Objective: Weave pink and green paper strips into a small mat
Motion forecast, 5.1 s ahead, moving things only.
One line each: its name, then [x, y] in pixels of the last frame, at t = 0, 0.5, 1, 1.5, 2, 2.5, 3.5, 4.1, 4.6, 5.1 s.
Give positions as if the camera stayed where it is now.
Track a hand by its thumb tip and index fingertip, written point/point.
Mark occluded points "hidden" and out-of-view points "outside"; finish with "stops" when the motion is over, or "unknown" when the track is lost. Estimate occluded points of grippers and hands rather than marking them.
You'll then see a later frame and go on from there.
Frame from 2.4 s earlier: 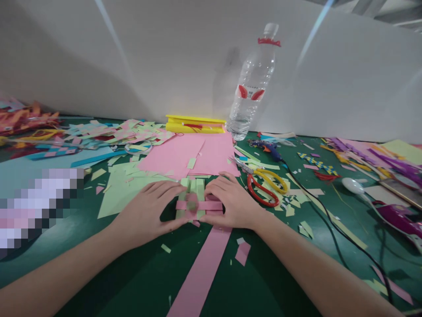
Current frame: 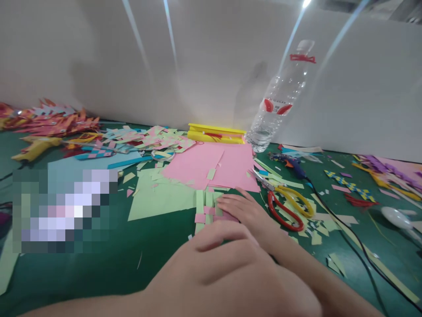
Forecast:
woven pink and green paper mat: [208, 212] [209, 213] [209, 195] [213, 215] [213, 215] [214, 215] [214, 215] [213, 200] [211, 204] [209, 207]
right hand: [221, 226]/[215, 208] [221, 225]/[215, 207] [221, 225]/[215, 209] [223, 225]/[223, 207] [219, 237]/[222, 210] [219, 242]/[222, 212] [225, 220]/[222, 216] [225, 211]/[224, 205] [221, 219]/[226, 198] [220, 220]/[221, 212]

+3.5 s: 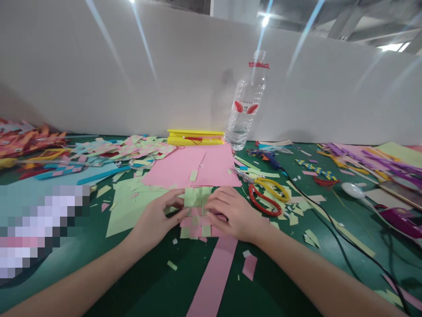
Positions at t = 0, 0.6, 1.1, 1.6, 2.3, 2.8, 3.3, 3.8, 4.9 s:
woven pink and green paper mat: [196, 213] [194, 198] [191, 202] [190, 206] [197, 232] [198, 226] [197, 226] [197, 224] [199, 216]
left hand: [192, 207]/[189, 192] [183, 198]/[177, 187] [191, 206]/[188, 204] [192, 206]/[189, 212] [189, 255]/[201, 216] [190, 233]/[198, 211] [191, 235]/[198, 213] [186, 213]/[190, 200] [189, 206]/[198, 209]
right hand: [207, 215]/[204, 213] [207, 208]/[206, 202] [203, 215]/[206, 194] [202, 217]/[203, 210] [211, 256]/[199, 206] [205, 234]/[199, 211] [207, 226]/[209, 222] [205, 228]/[209, 224] [223, 192]/[213, 197]

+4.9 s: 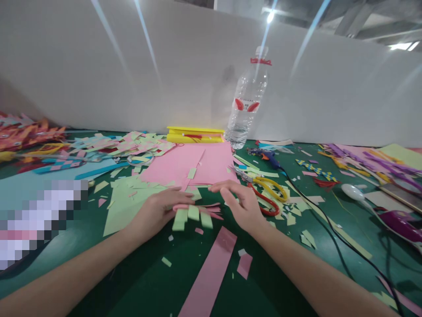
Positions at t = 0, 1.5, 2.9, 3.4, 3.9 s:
woven pink and green paper mat: [194, 214] [184, 210] [182, 203] [180, 200] [181, 198]
left hand: [185, 204]/[194, 207] [192, 205]/[179, 217] [186, 198]/[185, 202] [183, 195]/[178, 206] [181, 192]/[172, 213]
right hand: [219, 190]/[209, 195] [200, 208]/[198, 209] [202, 209]/[200, 199] [202, 204]/[207, 211] [206, 199]/[207, 193]

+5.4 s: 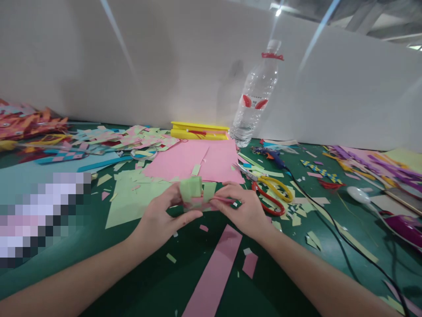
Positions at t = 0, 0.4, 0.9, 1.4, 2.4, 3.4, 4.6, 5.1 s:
woven pink and green paper mat: [196, 194] [207, 192] [217, 203] [217, 204] [213, 209] [195, 197] [189, 208] [200, 187]
left hand: [201, 207]/[197, 192] [195, 198]/[193, 203] [200, 210]/[201, 214] [202, 212]/[204, 209] [200, 206]/[202, 212] [198, 202]/[195, 192] [197, 199]/[188, 209] [194, 195]/[190, 179]
right hand: [210, 201]/[211, 205] [214, 200]/[215, 187] [209, 206]/[209, 209] [211, 203]/[209, 207] [210, 205]/[208, 211] [210, 201]/[209, 204] [205, 210]/[206, 215] [215, 194]/[212, 196]

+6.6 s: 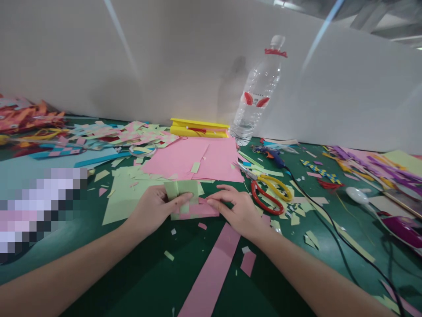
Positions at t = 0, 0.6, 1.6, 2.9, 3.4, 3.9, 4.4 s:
woven pink and green paper mat: [188, 202] [189, 203] [199, 194] [196, 190] [196, 191] [191, 194] [189, 197]
left hand: [192, 194]/[176, 212] [192, 196]/[172, 216] [193, 203]/[185, 183] [189, 199]/[186, 200] [189, 199]/[184, 203] [193, 201]/[191, 199] [192, 198]/[194, 199]
right hand: [207, 200]/[202, 205] [210, 196]/[205, 201] [217, 189]/[214, 191] [209, 201]/[207, 194] [218, 193]/[209, 198] [213, 198]/[206, 199] [212, 202]/[203, 203]

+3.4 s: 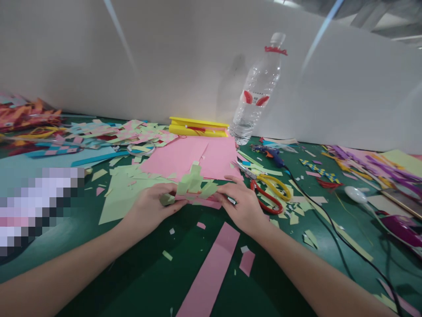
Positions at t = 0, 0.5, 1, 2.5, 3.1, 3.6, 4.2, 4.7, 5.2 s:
woven pink and green paper mat: [194, 190] [189, 194] [188, 197] [199, 229] [200, 229] [201, 239] [203, 235] [208, 228] [209, 229]
left hand: [187, 199]/[182, 202] [191, 201]/[190, 198] [190, 197]/[192, 198] [198, 204]/[185, 214] [200, 206]/[186, 214] [202, 215]/[192, 223] [202, 215]/[198, 223] [203, 215]/[203, 210] [201, 214]/[201, 220]
right hand: [217, 192]/[207, 197] [212, 198]/[204, 199] [211, 201]/[202, 203] [205, 201]/[208, 208] [206, 200]/[211, 209] [202, 207]/[202, 206] [207, 197]/[209, 203] [211, 195]/[210, 195] [211, 196]/[211, 199]

